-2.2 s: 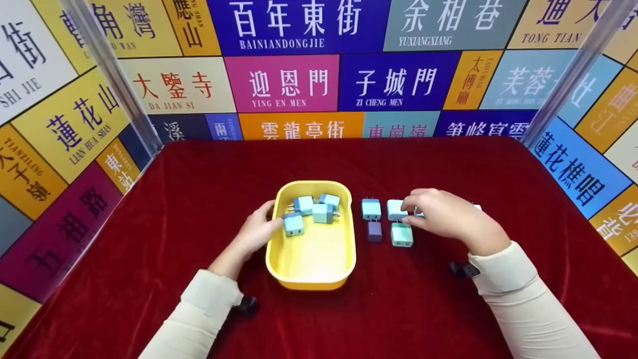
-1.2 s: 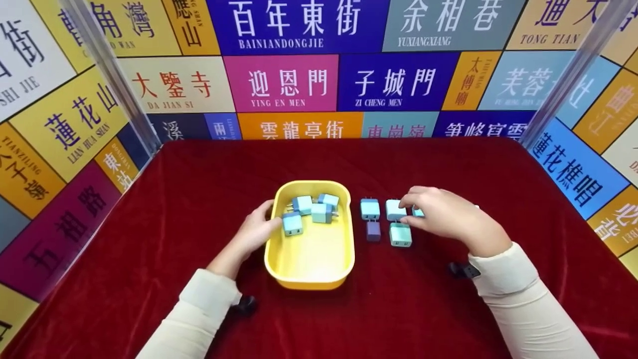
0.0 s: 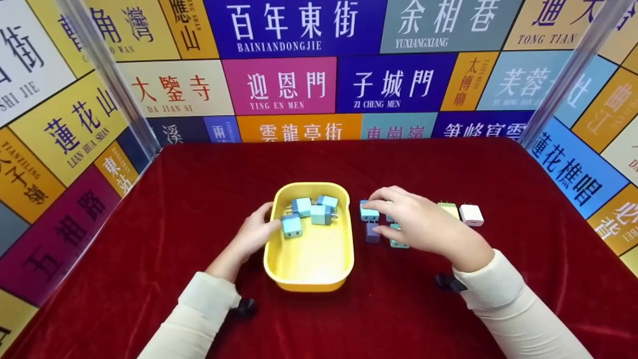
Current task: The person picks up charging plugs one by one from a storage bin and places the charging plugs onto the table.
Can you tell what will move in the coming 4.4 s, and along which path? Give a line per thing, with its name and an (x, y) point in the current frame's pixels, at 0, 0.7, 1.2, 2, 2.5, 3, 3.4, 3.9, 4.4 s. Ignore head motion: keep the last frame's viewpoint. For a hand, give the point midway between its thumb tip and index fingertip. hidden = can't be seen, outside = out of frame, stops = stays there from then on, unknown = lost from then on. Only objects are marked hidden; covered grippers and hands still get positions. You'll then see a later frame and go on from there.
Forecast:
light blue charging plug: (291, 226) (291, 226) (291, 226) (291, 226) (289, 230) (290, 237) (294, 242) (302, 244) (304, 246)
right hand: (374, 216) (351, 218) (326, 214) (298, 226) (294, 225) (301, 228) (309, 230) (311, 234) (312, 237)

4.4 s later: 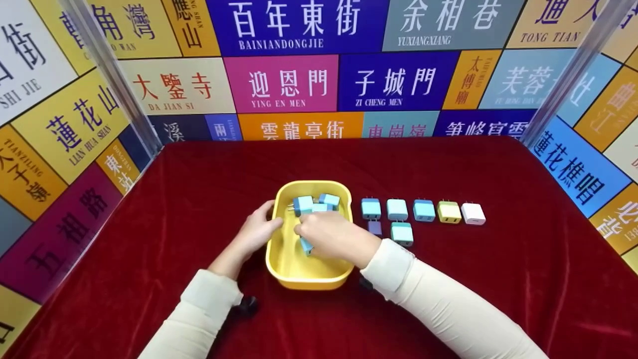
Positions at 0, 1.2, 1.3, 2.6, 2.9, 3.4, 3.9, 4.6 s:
light blue charging plug: (306, 244) (313, 240) (313, 239) (359, 224) (369, 225) (391, 229) (411, 228) (432, 230)
right hand: (314, 235) (318, 237) (318, 236) (356, 222) (369, 222) (391, 224) (411, 225) (433, 226)

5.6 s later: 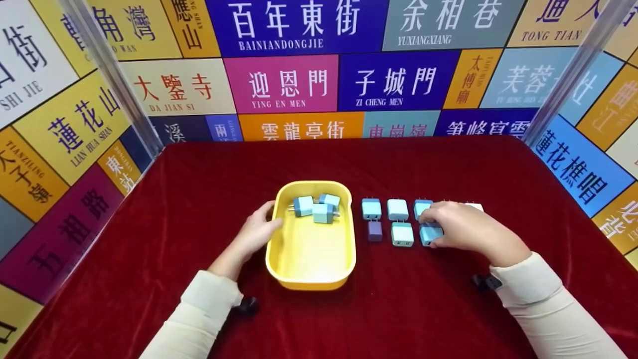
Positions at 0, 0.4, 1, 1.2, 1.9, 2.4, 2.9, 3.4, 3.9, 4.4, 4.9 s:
right hand: (432, 231) (431, 233) (431, 234) (432, 234) (436, 233) (436, 233) (435, 229) (431, 222) (422, 224) (403, 222) (379, 210)

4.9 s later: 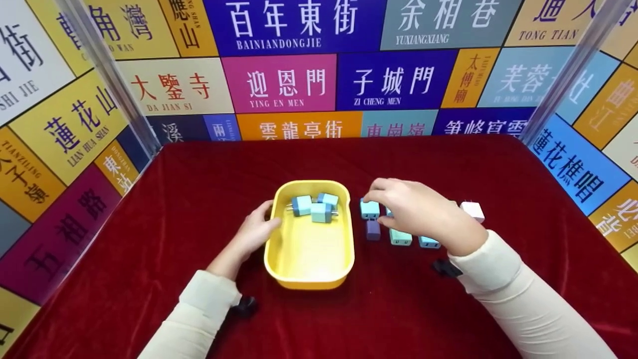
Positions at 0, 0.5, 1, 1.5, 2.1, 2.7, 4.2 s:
light blue charging plug: (321, 213) (321, 213) (321, 213) (321, 213) (317, 218) (320, 229) (315, 245)
right hand: (378, 209) (358, 202) (334, 206) (323, 210) (323, 210) (323, 220) (318, 243)

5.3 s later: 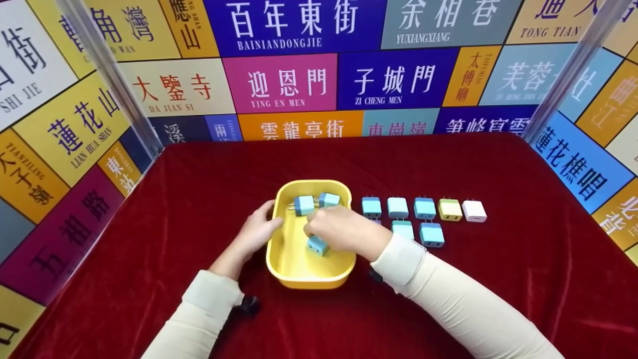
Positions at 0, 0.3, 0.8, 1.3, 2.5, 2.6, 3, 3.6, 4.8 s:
light blue charging plug: (317, 244) (317, 242) (317, 245) (318, 241) (319, 244) (319, 244) (321, 241) (326, 233) (360, 222)
right hand: (323, 233) (322, 225) (325, 237) (326, 233) (326, 240) (325, 241) (326, 237) (329, 230) (361, 220)

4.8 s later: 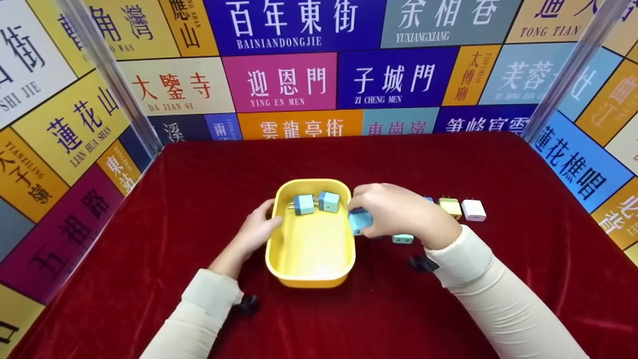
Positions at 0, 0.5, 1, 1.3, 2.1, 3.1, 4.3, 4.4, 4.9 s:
light blue charging plug: (360, 221) (378, 221) (399, 226) (409, 227) (448, 227) (461, 231) (458, 235) stops
right hand: (360, 219) (380, 217) (401, 222) (410, 224) (449, 223) (461, 225) (459, 232) stops

